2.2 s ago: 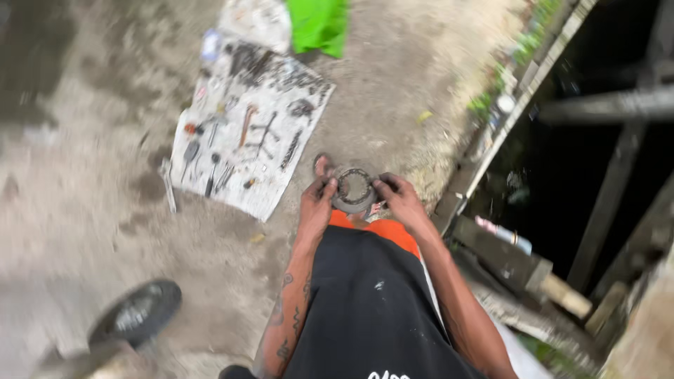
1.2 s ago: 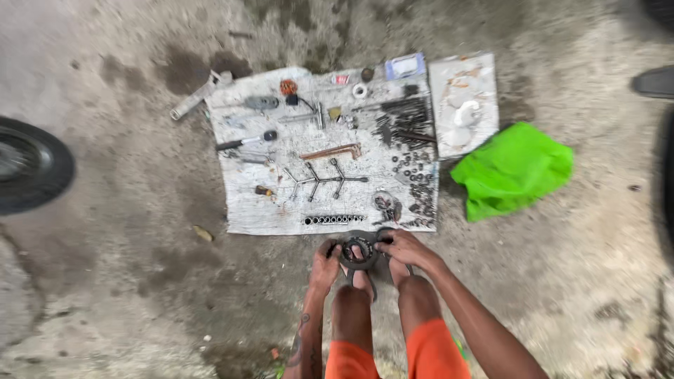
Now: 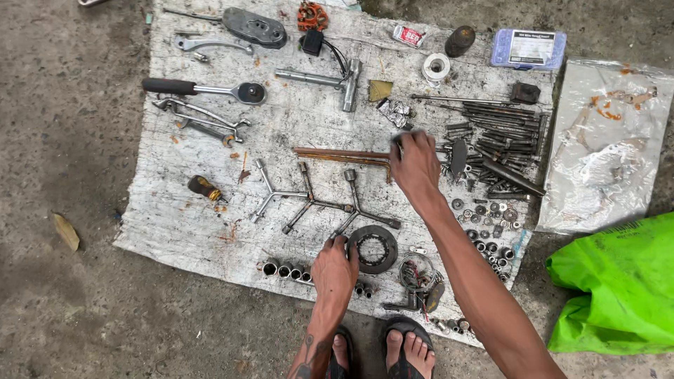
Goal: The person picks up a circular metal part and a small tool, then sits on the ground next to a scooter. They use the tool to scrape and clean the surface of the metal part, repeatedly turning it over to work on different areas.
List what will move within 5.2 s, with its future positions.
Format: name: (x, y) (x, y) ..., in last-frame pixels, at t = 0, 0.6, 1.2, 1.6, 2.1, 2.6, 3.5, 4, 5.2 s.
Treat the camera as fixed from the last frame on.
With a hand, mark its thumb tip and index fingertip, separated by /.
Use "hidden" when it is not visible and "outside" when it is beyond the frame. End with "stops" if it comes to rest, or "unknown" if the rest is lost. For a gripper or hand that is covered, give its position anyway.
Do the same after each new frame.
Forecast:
tan and grey sandpaper piece: (380, 91) (379, 108) (364, 172) (382, 277) (388, 322) (384, 321) (391, 295) (375, 294) (358, 273)
left hand: (351, 246)/(345, 242) (374, 249)/(374, 245) (354, 266)/(347, 250) (377, 301)/(381, 298) (397, 361)/(395, 360) (387, 335)/(388, 347) (403, 337)/(401, 329) (387, 323)/(389, 317) (384, 320)/(380, 312)
right hand: (394, 146)/(396, 144) (382, 128)/(385, 116) (368, 180)/(365, 176) (397, 293)/(394, 290) (399, 349)/(399, 331) (398, 345)/(400, 346) (405, 339)/(407, 335) (405, 331)/(409, 332) (476, 332)/(475, 316)

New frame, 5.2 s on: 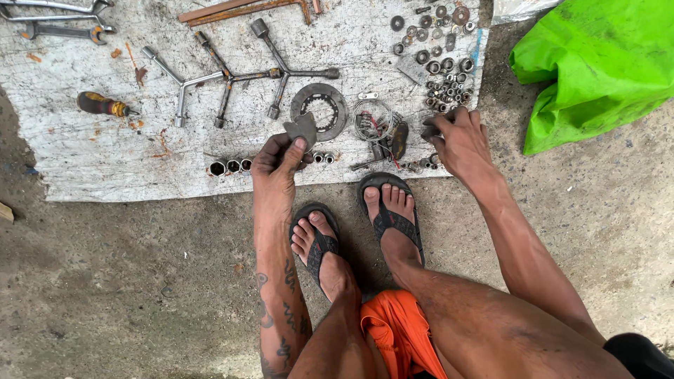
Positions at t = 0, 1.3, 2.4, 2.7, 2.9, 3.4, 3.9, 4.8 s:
toothed metal clutch plate: (319, 112) (319, 112) (319, 112) (319, 112) (319, 112) (311, 114) (42, 48) hidden
tan and grey sandpaper piece: (301, 128) (362, 134) (338, 95) outside outside stops
small folded grey sandpaper: (430, 131) (374, 151) (352, 104) (312, 24) (323, 88) (330, 86) outside hidden
left hand: (305, 138)/(304, 136) (365, 161)/(360, 144) (321, 113)/(316, 107) (295, 122)/(289, 119) (291, 128)/(274, 117) (294, 101)/(282, 92) (55, 61)/(57, 73) unknown
right hand: (434, 142)/(431, 127) (381, 153)/(381, 154) (349, 104)/(349, 101) (318, 12)/(323, 15) (322, 86)/(325, 86) (323, 90)/(333, 85) outside unknown

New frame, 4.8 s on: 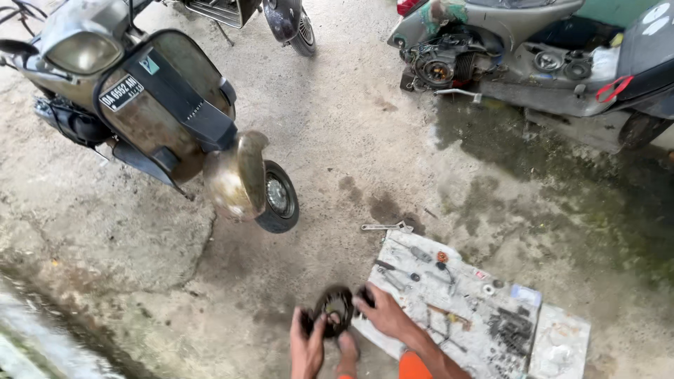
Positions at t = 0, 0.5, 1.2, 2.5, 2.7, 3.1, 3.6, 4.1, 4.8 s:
toothed metal clutch plate: (334, 311) (441, 253) (479, 133) outside outside outside outside outside outside
small folded grey sandpaper: (363, 298) (499, 226) outside outside outside outside outside outside outside
left hand: (322, 316)/(315, 320) (431, 251)/(428, 264) (495, 130)/(489, 141) outside outside outside outside outside outside
right hand: (353, 298)/(358, 302) (497, 218)/(498, 232) outside outside outside outside outside outside outside

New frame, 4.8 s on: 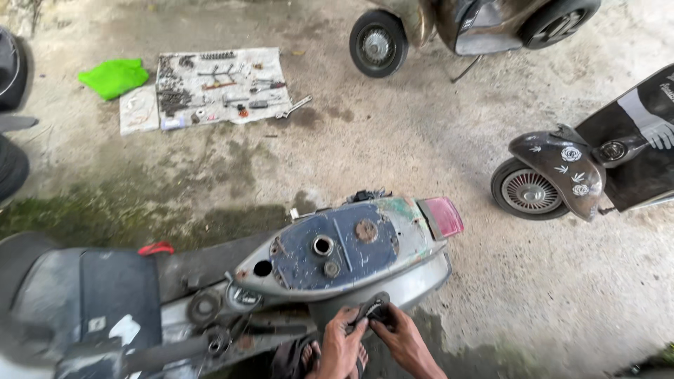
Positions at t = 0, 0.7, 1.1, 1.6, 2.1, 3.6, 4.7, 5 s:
toothed metal clutch plate: (369, 310) (267, 322) (228, 354) outside outside outside outside outside
small folded grey sandpaper: (377, 316) (288, 313) (242, 361) (230, 365) outside outside outside outside
left hand: (366, 318)/(370, 309) (267, 336)/(263, 323) (230, 372)/(222, 362) outside outside outside outside outside
right hand: (371, 318)/(369, 316) (287, 321)/(290, 312) (243, 367)/(241, 357) (232, 370)/(232, 366) outside outside outside outside

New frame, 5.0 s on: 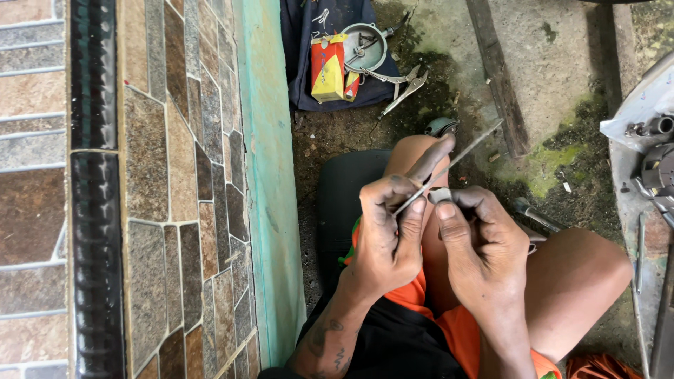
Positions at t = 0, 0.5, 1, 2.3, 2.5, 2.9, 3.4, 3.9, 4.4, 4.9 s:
toothed metal clutch plate: (448, 166) (492, 178) (527, 198) outside outside outside outside outside outside outside
small folded grey sandpaper: (440, 196) (470, 193) (514, 203) outside outside outside outside outside outside outside
left hand: (422, 207)/(416, 197) (455, 210)/(447, 196) (483, 215)/(476, 206) outside outside outside outside outside outside outside
right hand: (446, 206)/(441, 207) (475, 202)/(476, 221) (523, 211)/(499, 239) outside outside outside outside outside outside outside

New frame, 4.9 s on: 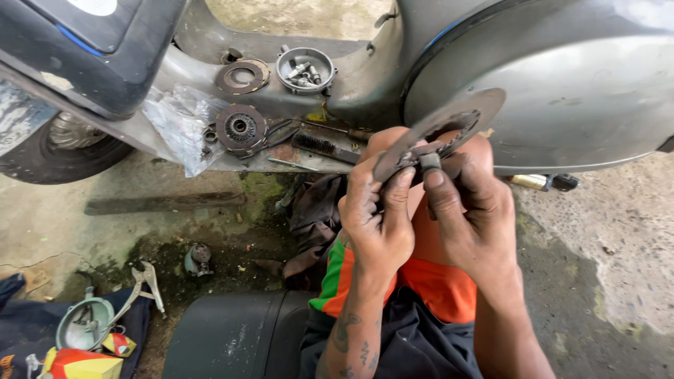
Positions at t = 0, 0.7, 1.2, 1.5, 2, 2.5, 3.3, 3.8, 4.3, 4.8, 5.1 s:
toothed metal clutch plate: (439, 134) (422, 165) (393, 167) (385, 178) (374, 177) (344, 177) (372, 201) (379, 202) (381, 190) (334, 155) (350, 167)
small folded grey sandpaper: (430, 162) (398, 176) (375, 178) (365, 183) (353, 181) (393, 228) (356, 208) (365, 206) (358, 194) (414, 195) (396, 199)
left hand: (398, 172)/(396, 156) (379, 190)/(374, 181) (355, 194)/(354, 184) (346, 203)/(345, 192) (333, 197)/(333, 191) (318, 217)/(313, 203) (323, 218)/(325, 213) (333, 222)/(332, 214) (330, 216)/(337, 207) (316, 196)/(314, 204) (325, 208)/(321, 205)
right hand: (437, 172)/(429, 193) (405, 187)/(403, 201) (382, 190)/(386, 210) (373, 193)/(384, 220) (361, 193)/(362, 210) (390, 240)/(398, 250) (362, 222)/(376, 252) (378, 222)/(374, 240) (366, 210)/(371, 231) (415, 205)/(406, 204) (393, 214)/(391, 225)

